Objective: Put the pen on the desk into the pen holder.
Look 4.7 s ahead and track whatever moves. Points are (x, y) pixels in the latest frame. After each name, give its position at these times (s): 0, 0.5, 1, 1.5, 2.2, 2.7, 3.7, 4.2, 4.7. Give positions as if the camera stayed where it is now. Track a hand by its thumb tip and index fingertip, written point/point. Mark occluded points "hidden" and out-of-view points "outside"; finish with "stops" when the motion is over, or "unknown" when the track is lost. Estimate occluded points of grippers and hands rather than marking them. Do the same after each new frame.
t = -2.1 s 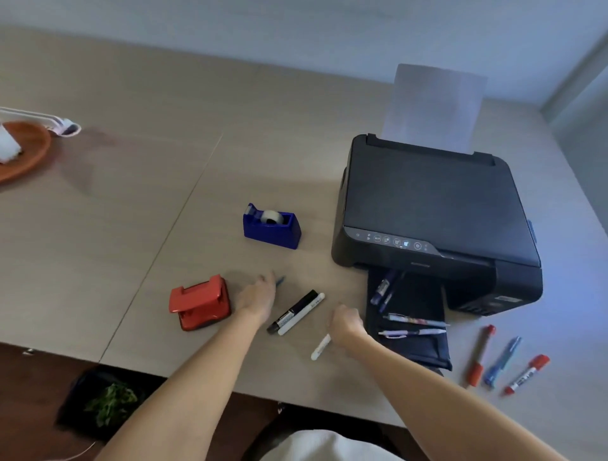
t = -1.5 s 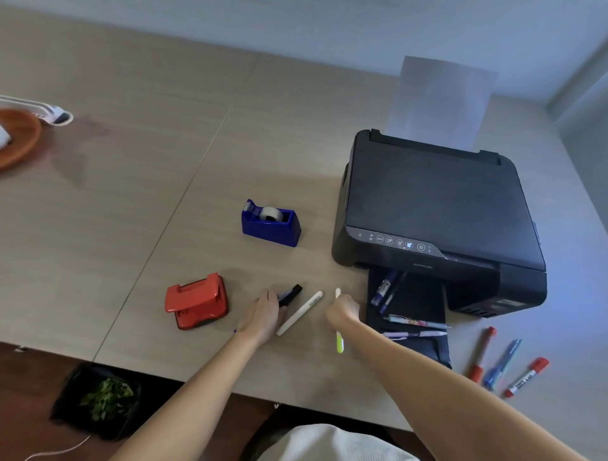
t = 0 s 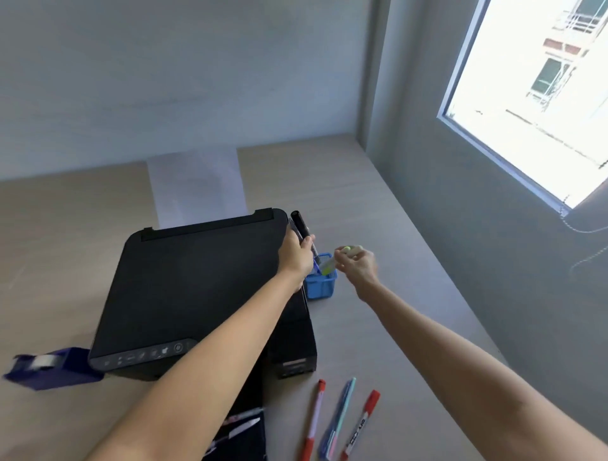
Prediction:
black marker: (305, 236) (341, 261) (345, 268) stops
white marker pen: (340, 257) (370, 270) (369, 275) (367, 281) (367, 281) (367, 281) hidden hidden hidden
white and yellow highlighter: (335, 262) (367, 275) (369, 281) (371, 287) (371, 287) (371, 287) hidden hidden hidden
blue-capped marker: (197, 387) (197, 387) (197, 387) (197, 387) (183, 384) (227, 377) (345, 272) (354, 278) (362, 283)
patterned pen: (233, 415) (233, 415) (233, 415) (233, 415) (223, 404) (240, 428) (416, 269) (373, 256) (372, 277)
white click pen: (218, 440) (218, 440) (218, 440) (218, 440) (218, 440) (215, 444) (426, 271) (379, 246) (366, 273)
left hand: (306, 238)/(305, 232) (341, 263)/(339, 261) (351, 257)/(339, 239) (171, 414)/(181, 422) (168, 398)/(170, 382) (202, 388)/(202, 375) (332, 277)/(336, 282) (349, 275)/(346, 278) (357, 275)/(346, 258)
right hand: (335, 254)/(335, 254) (367, 267)/(367, 274) (373, 262)/(384, 257) (261, 374)/(257, 374) (236, 403)/(227, 391) (230, 442)/(230, 416) (413, 263)/(415, 264) (369, 247)/(370, 246) (386, 257)/(389, 252)

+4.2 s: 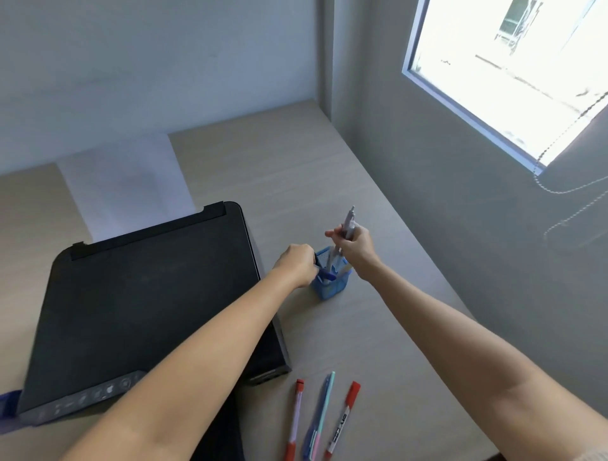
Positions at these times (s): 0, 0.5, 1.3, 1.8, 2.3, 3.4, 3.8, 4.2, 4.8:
patterned pen: (338, 247) (338, 272) hidden hidden hidden hidden hidden hidden hidden
white click pen: (345, 233) (334, 263) (334, 263) (334, 263) (334, 263) hidden hidden hidden hidden
red marker with red ends: (295, 420) (295, 420) (290, 410) (304, 400) (326, 332) (314, 261) (301, 255) stops
blue ballpoint pen: (314, 422) (314, 422) (314, 422) (312, 415) (326, 356) hidden hidden hidden hidden
teal and pink pen: (323, 415) (323, 415) (323, 415) (360, 431) (401, 334) (339, 264) hidden hidden hidden
white marker with red cap: (342, 420) (342, 420) (361, 401) (354, 399) (411, 318) (343, 261) (310, 243) stops
blue pen holder: (332, 278) (332, 278) (332, 278) (332, 278) (332, 278) (332, 278) (332, 279) (313, 264) (296, 259)
left hand: (315, 270)/(313, 272) (320, 273)/(308, 254) (289, 412)/(282, 406) (319, 417)/(300, 400) (330, 340)/(338, 339) (329, 241)/(328, 259) (323, 254)/(322, 258) (277, 227)/(303, 238) (268, 217)/(286, 231)
right hand: (334, 235)/(335, 235) (352, 246)/(355, 239) (361, 406)/(365, 395) (345, 392)/(355, 387) (402, 297)/(397, 303) (345, 246)/(335, 251) (355, 240)/(335, 254) (337, 225)/(319, 244) (325, 203)/(325, 216)

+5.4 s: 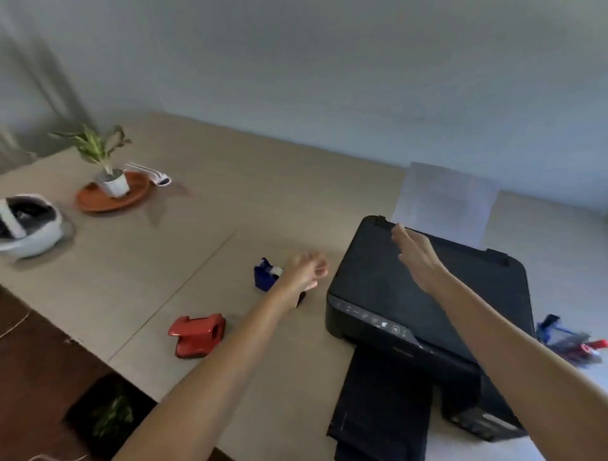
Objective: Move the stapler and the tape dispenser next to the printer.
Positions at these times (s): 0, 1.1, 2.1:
red hole punch (stapler): (198, 336) (185, 300) outside
blue tape dispenser: (274, 278) (265, 272) outside
left hand: (323, 256)/(327, 261) (207, 297)/(190, 308) outside
right hand: (394, 226)/(390, 237) (266, 278)/(275, 263) outside

